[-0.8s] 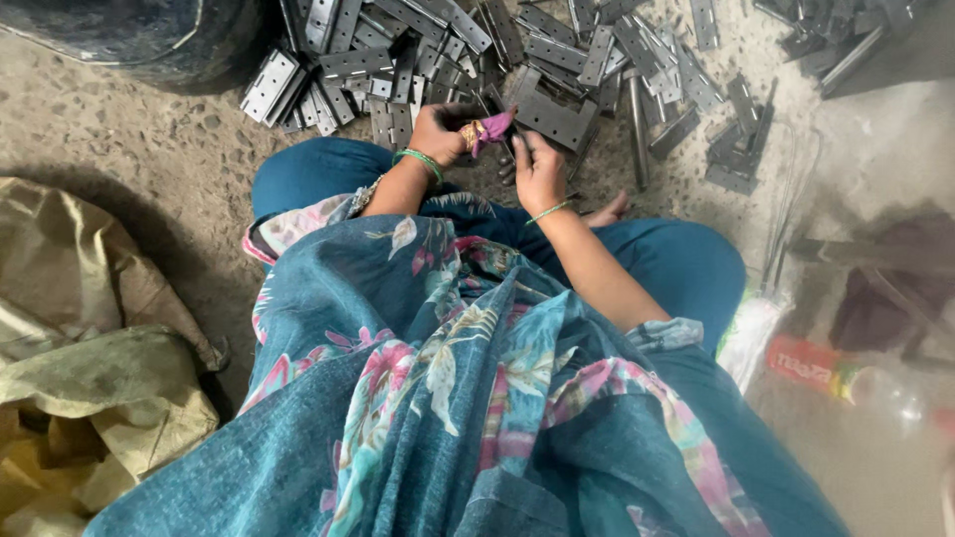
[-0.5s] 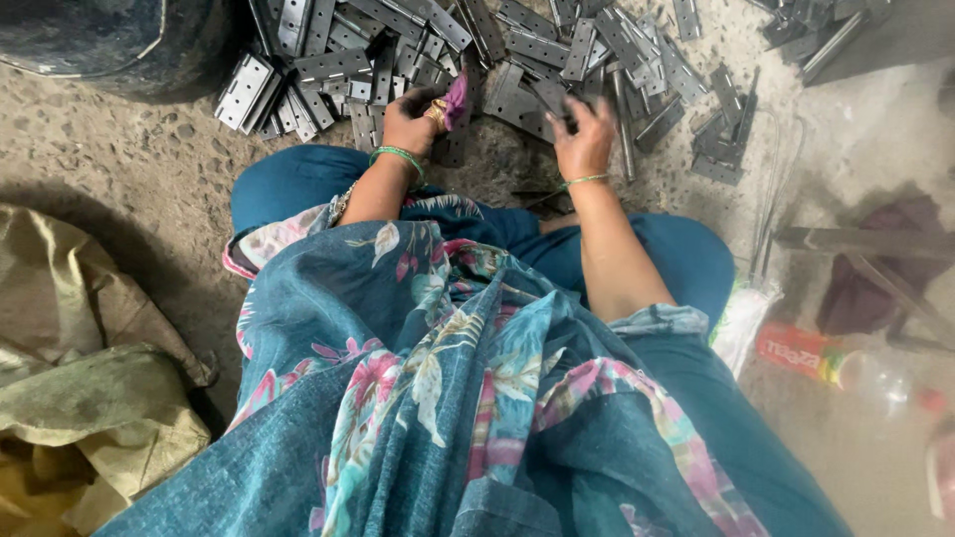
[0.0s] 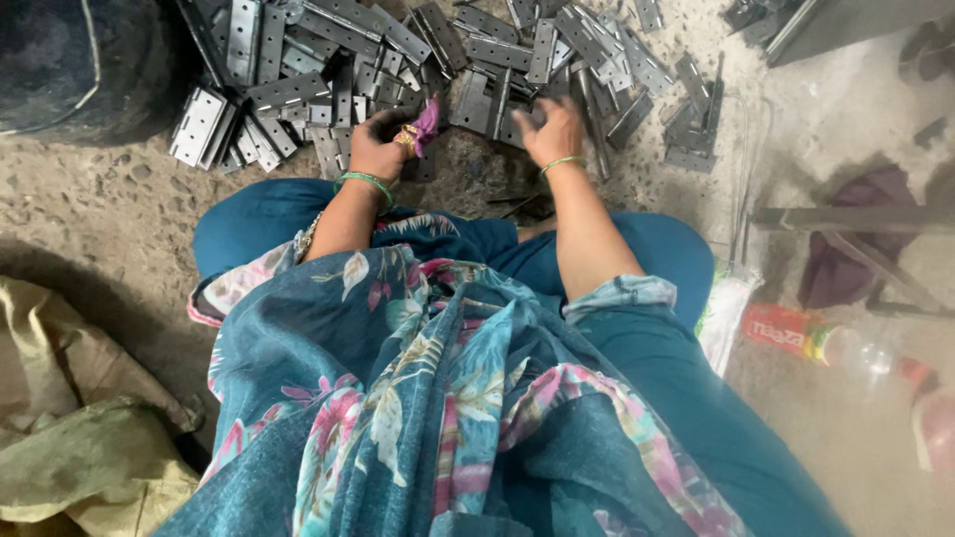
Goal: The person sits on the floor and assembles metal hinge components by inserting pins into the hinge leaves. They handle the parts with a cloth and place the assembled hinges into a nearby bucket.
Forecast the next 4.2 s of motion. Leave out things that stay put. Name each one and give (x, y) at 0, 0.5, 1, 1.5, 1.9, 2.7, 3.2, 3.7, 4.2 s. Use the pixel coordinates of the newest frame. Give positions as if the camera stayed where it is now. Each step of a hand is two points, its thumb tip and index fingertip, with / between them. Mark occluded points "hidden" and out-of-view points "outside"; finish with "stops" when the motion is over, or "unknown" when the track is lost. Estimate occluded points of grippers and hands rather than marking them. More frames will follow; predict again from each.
steel rod tool: (594, 122) (583, 102) (632, 37) (512, 117) (565, 112) (581, 127) stops
grey metal hinge: (516, 116) (510, 114) (510, 114) (510, 114) (510, 114) (512, 116) (542, 55) hidden hidden
left hand: (417, 137)/(417, 106) (419, 137)/(417, 109) (426, 133)/(425, 104) (424, 128)/(420, 100) (432, 131)/(427, 102) (394, 151)/(401, 122) (419, 144)/(419, 117) (428, 136)/(424, 115) (439, 132)/(433, 108)
right hand: (510, 108)/(537, 90) (582, 129)/(619, 105) (607, 80)/(641, 45) (524, 141)/(517, 98) (555, 139)/(578, 131) (490, 152)/(484, 104) (559, 89)/(566, 50) (526, 127)/(506, 81) (541, 90)/(552, 49)

